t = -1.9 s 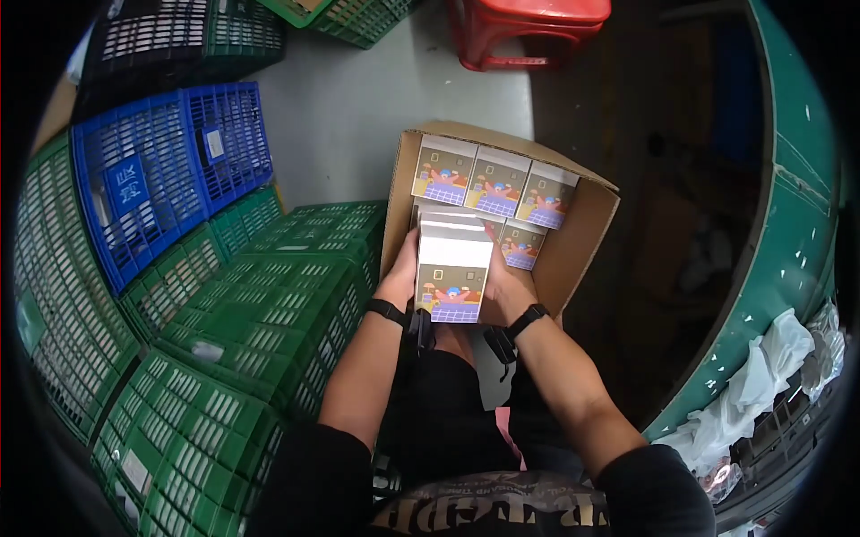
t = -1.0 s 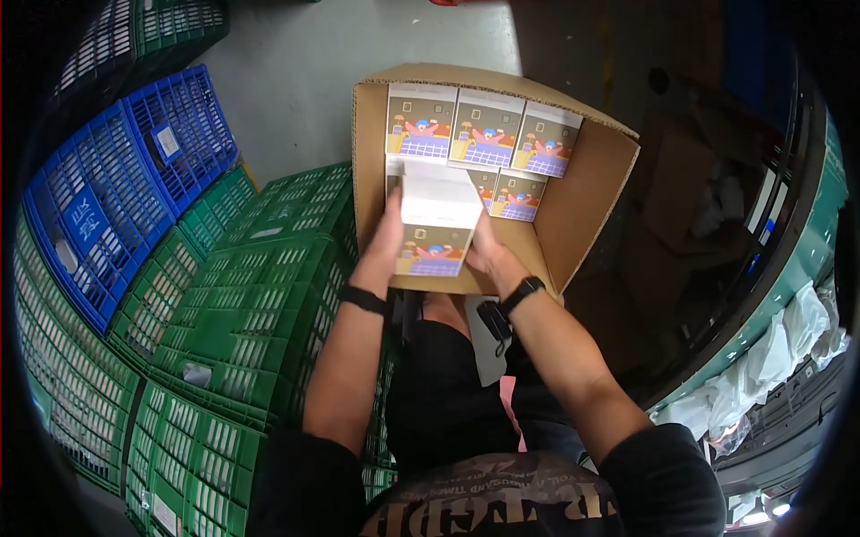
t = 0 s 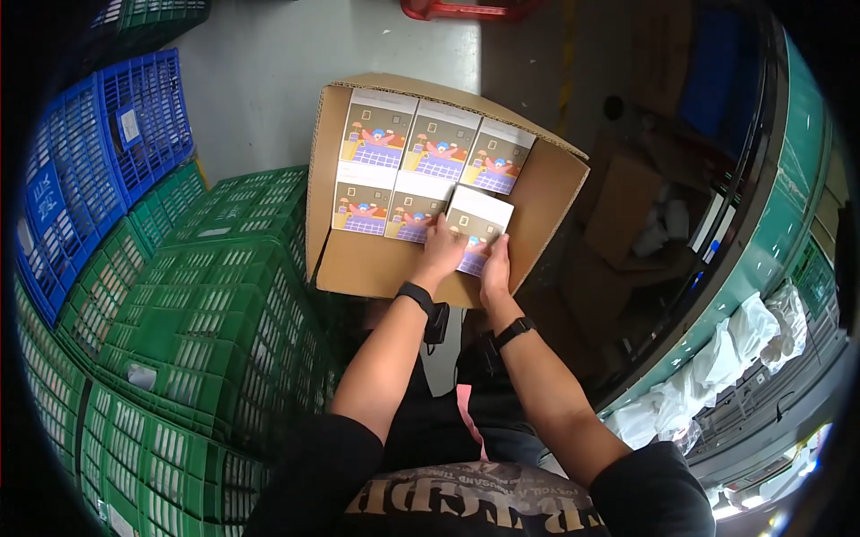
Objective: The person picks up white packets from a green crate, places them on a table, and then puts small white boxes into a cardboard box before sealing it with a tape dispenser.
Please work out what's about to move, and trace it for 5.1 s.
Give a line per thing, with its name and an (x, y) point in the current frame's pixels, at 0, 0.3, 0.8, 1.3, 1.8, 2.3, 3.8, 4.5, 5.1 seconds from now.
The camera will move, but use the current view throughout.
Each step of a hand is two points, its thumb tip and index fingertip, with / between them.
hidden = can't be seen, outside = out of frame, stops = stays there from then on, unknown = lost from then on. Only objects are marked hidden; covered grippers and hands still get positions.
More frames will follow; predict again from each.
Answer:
stack of small white illustrated boxes: (477, 231) (479, 229) (467, 222) (475, 219) (489, 228) (499, 227) hidden hidden hidden
brown cardboard box: (441, 191) (441, 191) (441, 191) (440, 191) (450, 209) (451, 222) (470, 237) (454, 218) (449, 218)
left hand: (461, 237)/(442, 216) (451, 244)/(438, 216) (356, 258)/(347, 235) (326, 237)/(322, 233) (353, 259)/(349, 255) (459, 278)/(418, 255) (450, 280)/(459, 243) (461, 230)/(466, 198) (462, 224)/(472, 198)
right hand: (499, 235)/(488, 234) (482, 247)/(497, 234) (466, 231)/(469, 222) (512, 252)/(522, 241) (540, 238)/(545, 225) (517, 243)/(528, 222) (509, 299)/(506, 288) (484, 260)/(486, 228) (506, 275)/(481, 265)

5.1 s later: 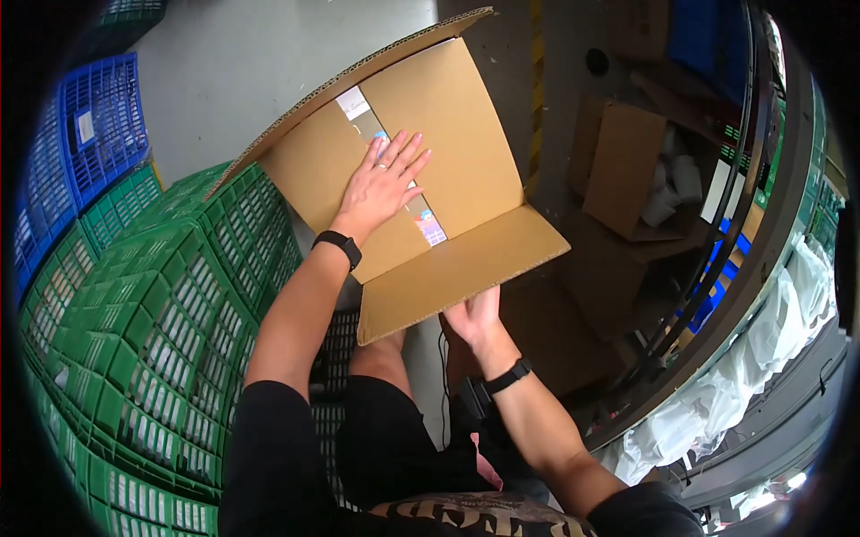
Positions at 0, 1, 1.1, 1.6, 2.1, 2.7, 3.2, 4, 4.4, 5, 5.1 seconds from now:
brown cardboard box: (396, 177) (390, 162) (390, 159) (403, 156) (398, 112) (403, 89) (426, 132) (449, 152) stops
yellow tape dispenser: hidden hidden hidden hidden hidden hidden hidden hidden (606, 488) (593, 448) (597, 439)
left hand: (419, 190)/(427, 153) (398, 212)/(371, 168) unknown
right hand: (484, 250)/(449, 241) (433, 187)/(454, 221) (431, 189)/(451, 216) (450, 221)/(445, 220) (480, 96)/(493, 91) (392, 39)/outside (390, 86)/(404, 36) (518, 431)/(499, 416) (539, 471)/(529, 471) (586, 440)/(593, 439) (588, 435)/(597, 433)

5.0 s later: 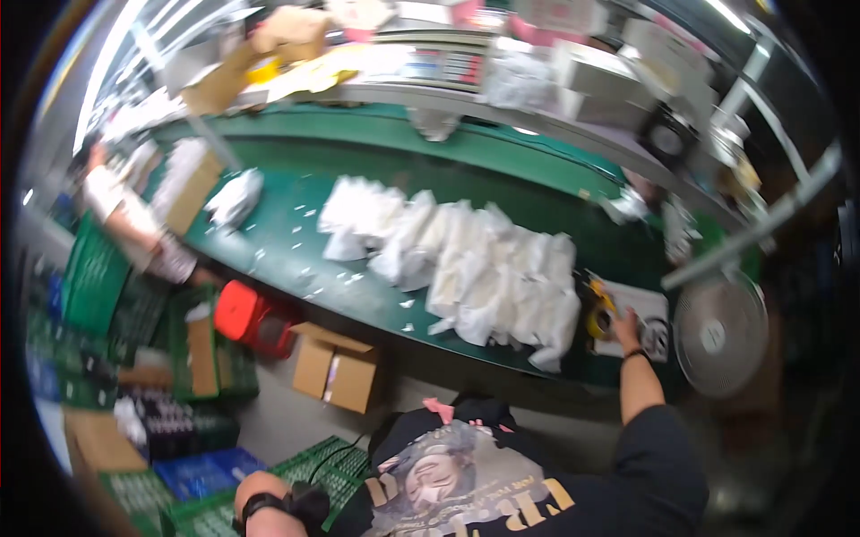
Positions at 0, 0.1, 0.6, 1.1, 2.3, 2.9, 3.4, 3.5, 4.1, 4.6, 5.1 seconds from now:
yellow tape dispenser: (599, 311) (594, 305) hidden hidden (320, 357) (313, 341) (318, 364) (327, 358) (369, 342) (334, 315) (300, 381)
right hand: (604, 314)/(614, 303) (603, 310)/(611, 297) (605, 308)/(609, 292) (626, 298)/(622, 283) (347, 362)/(344, 362) (327, 345)/(327, 349) (335, 368)/(334, 368) (344, 364)/(343, 364) (377, 346)/(378, 340) (337, 322)/(337, 317) (317, 375)/(307, 366)

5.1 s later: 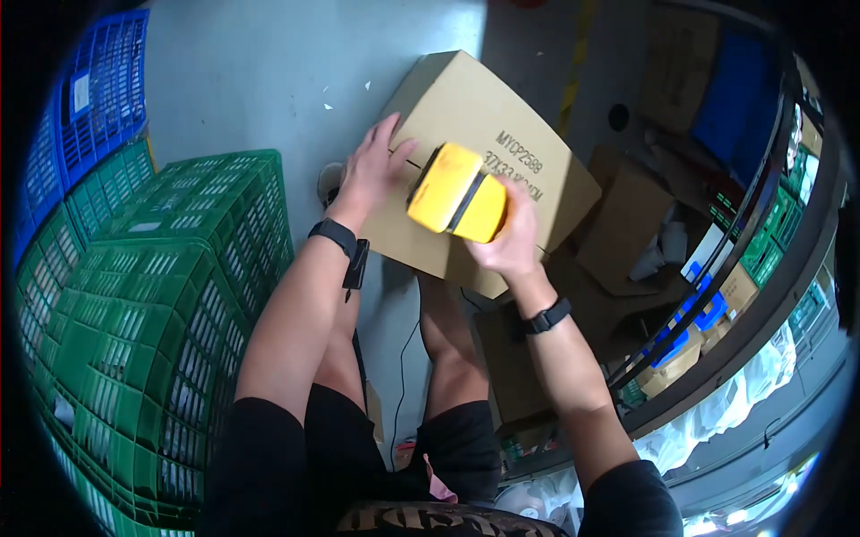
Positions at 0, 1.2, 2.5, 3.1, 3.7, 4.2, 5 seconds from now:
brown cardboard box: (470, 172) (472, 173) (472, 173) (461, 203) (454, 207) (464, 180) (465, 183)
yellow tape dispenser: (457, 195) (458, 206) (520, 330) (503, 254) (631, 215) (527, 183) (514, 233)
left hand: (413, 142)/(393, 118) (404, 165)/(401, 152) (388, 220)/(387, 204) (416, 243)/(414, 235) (410, 330)/(398, 295) (437, 218)/(439, 201) (455, 191)/(470, 163)
right hand: (480, 220)/(500, 179) (466, 222)/(491, 194) (521, 356)/(536, 319) (527, 272)/(517, 233) (645, 256)/(631, 200) (545, 204)/(522, 203) (518, 259)/(531, 226)

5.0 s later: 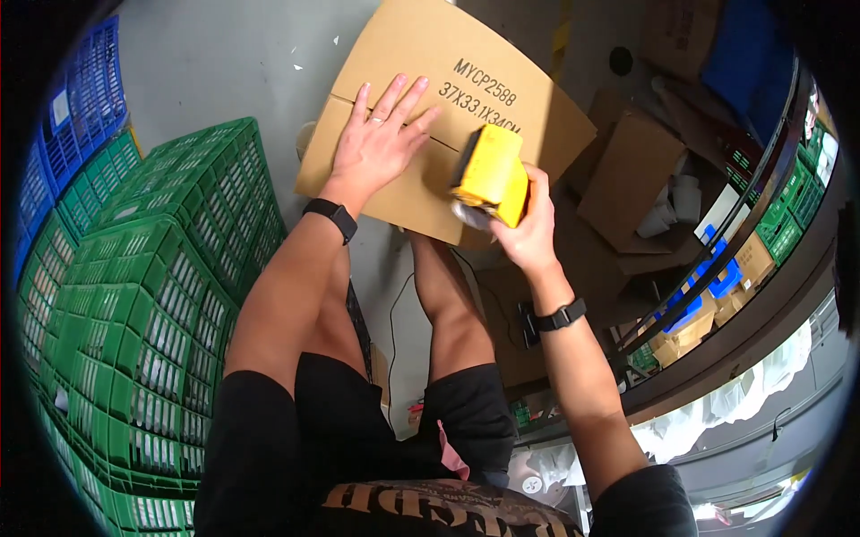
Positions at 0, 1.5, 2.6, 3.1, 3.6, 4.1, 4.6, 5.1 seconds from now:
yellow tape dispenser: (490, 177) (425, 151) (469, 173) (436, 164) (431, 174) (492, 206) (456, 172) (462, 171)
left hand: (423, 135)/(437, 103) (373, 107)/(384, 106) (359, 79)/(401, 91) (358, 90)/(389, 109) (360, 126)/(371, 130) (297, 89)/(308, 101) (316, 71)/(324, 80) (347, 76)/(349, 81)
right hand: (496, 207)/(511, 168) (441, 164)/(463, 121) (476, 197)/(502, 155) (451, 180)/(472, 140) (451, 194)/(468, 146) (496, 222)/(518, 182) (475, 215)/(495, 153) (473, 211)/(497, 152)

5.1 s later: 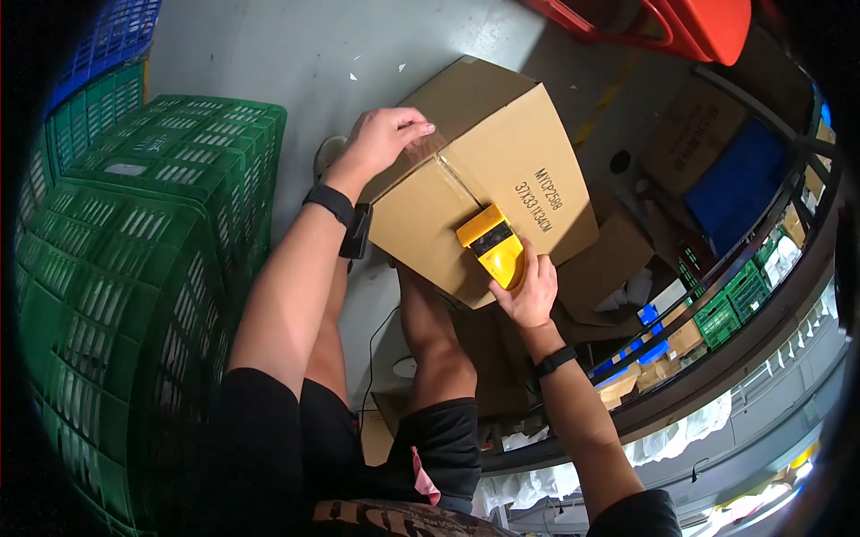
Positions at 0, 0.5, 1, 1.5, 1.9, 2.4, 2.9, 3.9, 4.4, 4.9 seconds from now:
brown cardboard box: (480, 181) (480, 181) (477, 187) (483, 194) stops
yellow tape dispenser: (492, 246) (482, 243) (480, 244) (485, 251) (492, 250) (495, 270) (527, 303) (520, 283) (517, 288) (521, 276)
left hand: (428, 127)/(423, 130) (410, 121)/(398, 123) (465, 125)/(427, 101) (558, 182)/(566, 166) (560, 184)/(567, 170) (555, 179)/(561, 166) (551, 172)/(556, 159) (498, 263)/(534, 227) (495, 294)/(518, 276) (491, 289)/(505, 271)
right hand: (491, 281)/(527, 240) (485, 279)/(520, 238) (484, 279)/(517, 238) (489, 286)/(516, 245) (495, 286)/(520, 244) (511, 301)/(522, 270) (539, 319)/(552, 300) (531, 298)/(538, 280) (528, 301)/(536, 284) (530, 299)/(536, 276)

